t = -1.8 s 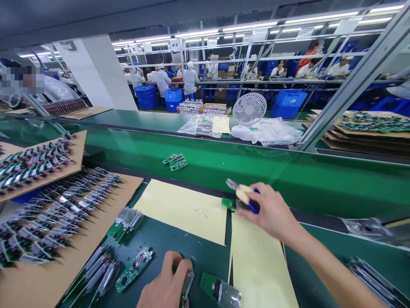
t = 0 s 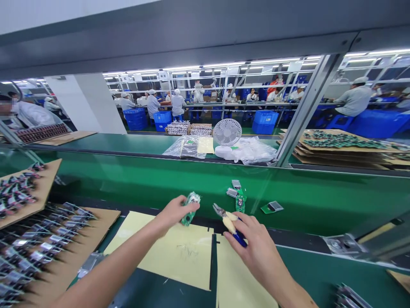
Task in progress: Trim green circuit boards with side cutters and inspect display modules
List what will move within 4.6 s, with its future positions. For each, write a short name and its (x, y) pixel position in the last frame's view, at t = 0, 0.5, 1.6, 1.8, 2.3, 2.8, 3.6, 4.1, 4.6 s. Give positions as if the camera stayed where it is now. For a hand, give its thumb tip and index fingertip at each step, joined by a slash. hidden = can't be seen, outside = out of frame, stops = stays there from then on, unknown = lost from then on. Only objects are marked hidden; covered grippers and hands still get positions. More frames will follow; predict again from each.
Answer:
side cutters with blue and cream handles: (229, 222) (206, 246) (201, 274) (205, 255) (206, 240) (203, 243) (191, 254) (193, 270) (201, 240)
bunch of green circuit boards: (190, 208) (165, 256) (151, 256) (145, 253) (134, 256) (106, 274) (136, 266) (133, 265) (133, 259)
left hand: (197, 202)/(194, 201) (184, 240)/(183, 246) (171, 262)/(168, 251) (166, 260)/(163, 253) (162, 263)/(156, 251) (158, 270)/(156, 259) (164, 263)/(166, 260) (162, 274)/(164, 257) (150, 273)/(153, 248)
right hand: (228, 229)/(224, 225) (210, 256)/(214, 263) (202, 282)/(211, 298) (206, 263)/(213, 283) (220, 247)/(212, 245) (220, 247)/(218, 253) (206, 257)/(201, 266) (204, 274)/(204, 289) (211, 245)/(207, 248)

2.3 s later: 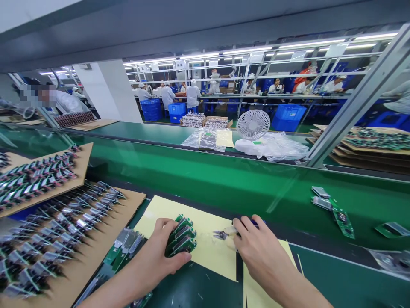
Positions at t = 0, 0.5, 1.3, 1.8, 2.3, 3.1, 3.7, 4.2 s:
side cutters with blue and cream handles: (233, 233) (232, 235) (222, 244) (224, 260) (228, 232) (220, 239) (218, 240) (224, 252)
bunch of green circuit boards: (181, 238) (172, 248) (188, 250) (185, 249) (179, 242) (180, 248) (183, 251) (182, 256)
left hand: (196, 248)/(188, 236) (194, 253)/(188, 243) (201, 248)/(197, 245) (198, 258)/(195, 242) (184, 255)/(184, 232) (190, 257)/(184, 236) (193, 262)/(189, 241) (184, 278)/(188, 245)
right hand: (249, 242)/(240, 238) (253, 242)/(248, 248) (240, 250)/(233, 258) (235, 265)/(237, 280) (239, 239)/(234, 241) (230, 251)/(229, 253) (232, 249)/(227, 252) (231, 256)/(238, 273)

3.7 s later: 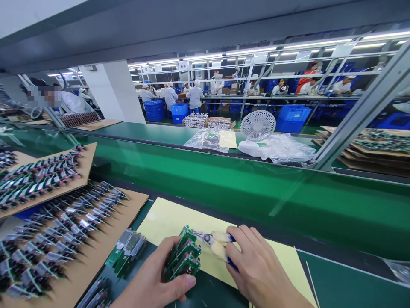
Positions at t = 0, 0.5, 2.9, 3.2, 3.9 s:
side cutters with blue and cream handles: (219, 244) (226, 257) (225, 244) (227, 234) (264, 238)
bunch of green circuit boards: (183, 256) (183, 261) hidden (179, 270) (202, 177)
left hand: (194, 268)/(190, 245) (185, 285)/(188, 250) unknown
right hand: (235, 254)/(229, 257) (233, 261)/(241, 279) (237, 256)/(239, 274) (243, 243)/(236, 241) (279, 249)/(273, 249)

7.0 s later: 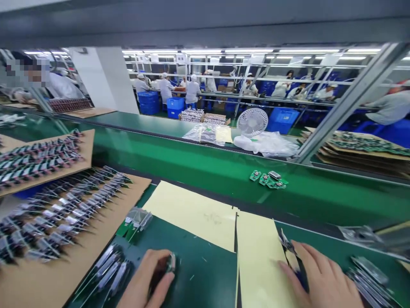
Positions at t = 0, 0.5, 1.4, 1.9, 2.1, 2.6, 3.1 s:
side cutters with blue and cream handles: (291, 255) (299, 259) stops
green circuit board with display: (168, 265) (180, 265) (191, 222) (179, 232) (172, 261) (176, 249) (172, 259)
left hand: (162, 260)/(171, 255) (180, 262)/(185, 260) (195, 223)/(193, 225) (184, 230)/(181, 239) (173, 261)/(173, 262) (181, 247)/(181, 255) (178, 256)/(176, 260)
right hand: (279, 265)/(278, 248) (208, 256)/(204, 261) (220, 245)/(216, 249) (216, 240)/(212, 244) (217, 217)/(220, 221) (255, 263)/(249, 270) (236, 220)/(234, 228)

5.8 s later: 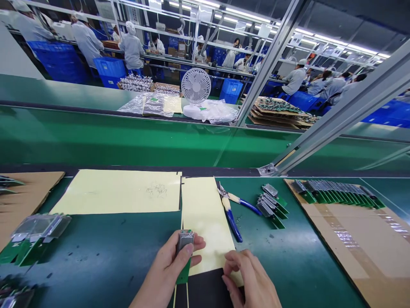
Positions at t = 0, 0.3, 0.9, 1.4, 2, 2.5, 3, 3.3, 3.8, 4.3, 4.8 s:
green circuit board with display: (184, 252) (185, 252) (178, 240) (185, 240) (187, 242) (186, 244) (182, 243) (186, 249) (187, 250) (190, 254) (187, 249)
left hand: (194, 235)/(201, 237) (195, 236)/(202, 239) (185, 226)/(188, 219) (186, 239)/(179, 211) (196, 254)/(185, 213) (191, 241)/(183, 218) (185, 238)/(181, 220) (189, 243)/(187, 223) (187, 246)/(185, 219) (189, 252)/(188, 224) (189, 248)/(186, 223)

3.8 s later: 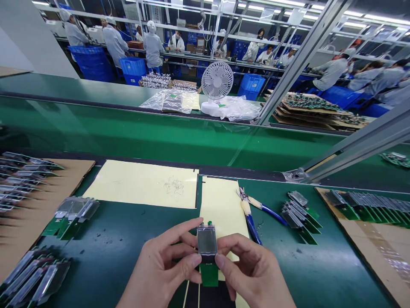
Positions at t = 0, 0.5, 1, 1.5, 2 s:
left hand: (208, 248)/(205, 219) (209, 255)/(208, 225) (210, 250)/(206, 223) (212, 248)/(205, 230) (211, 247)/(206, 229)
right hand: (212, 249)/(211, 249) (207, 258)/(220, 257) (209, 251)/(215, 251) (202, 254)/(213, 253) (217, 237)/(215, 241)

